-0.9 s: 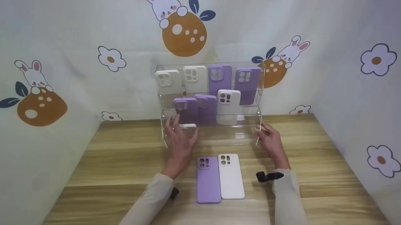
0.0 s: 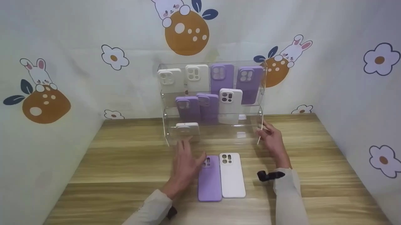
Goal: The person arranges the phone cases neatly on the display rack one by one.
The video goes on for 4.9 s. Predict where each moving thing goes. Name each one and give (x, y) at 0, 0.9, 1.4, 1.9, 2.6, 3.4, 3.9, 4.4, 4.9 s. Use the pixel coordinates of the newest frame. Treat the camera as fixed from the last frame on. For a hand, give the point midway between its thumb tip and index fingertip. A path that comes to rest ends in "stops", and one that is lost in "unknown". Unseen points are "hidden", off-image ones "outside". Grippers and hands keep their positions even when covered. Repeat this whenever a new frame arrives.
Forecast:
purple phone case: (210, 178) (210, 178) (210, 178) (207, 177) (215, 156) (214, 119) (214, 118) (213, 121) (210, 128)
left hand: (196, 147) (210, 163) (212, 167) (211, 166) (218, 141) (218, 109) (218, 107) (216, 110) (217, 113)

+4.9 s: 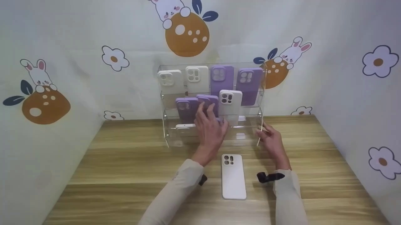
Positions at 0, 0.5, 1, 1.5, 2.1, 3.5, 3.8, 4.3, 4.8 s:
white phone case: (234, 177) (234, 177) (234, 177) (234, 177) (234, 177) (236, 137) (234, 120) stops
left hand: (217, 114) (227, 135) (227, 151) (232, 157) (236, 164) (239, 122) (236, 108) (233, 104) (233, 106)

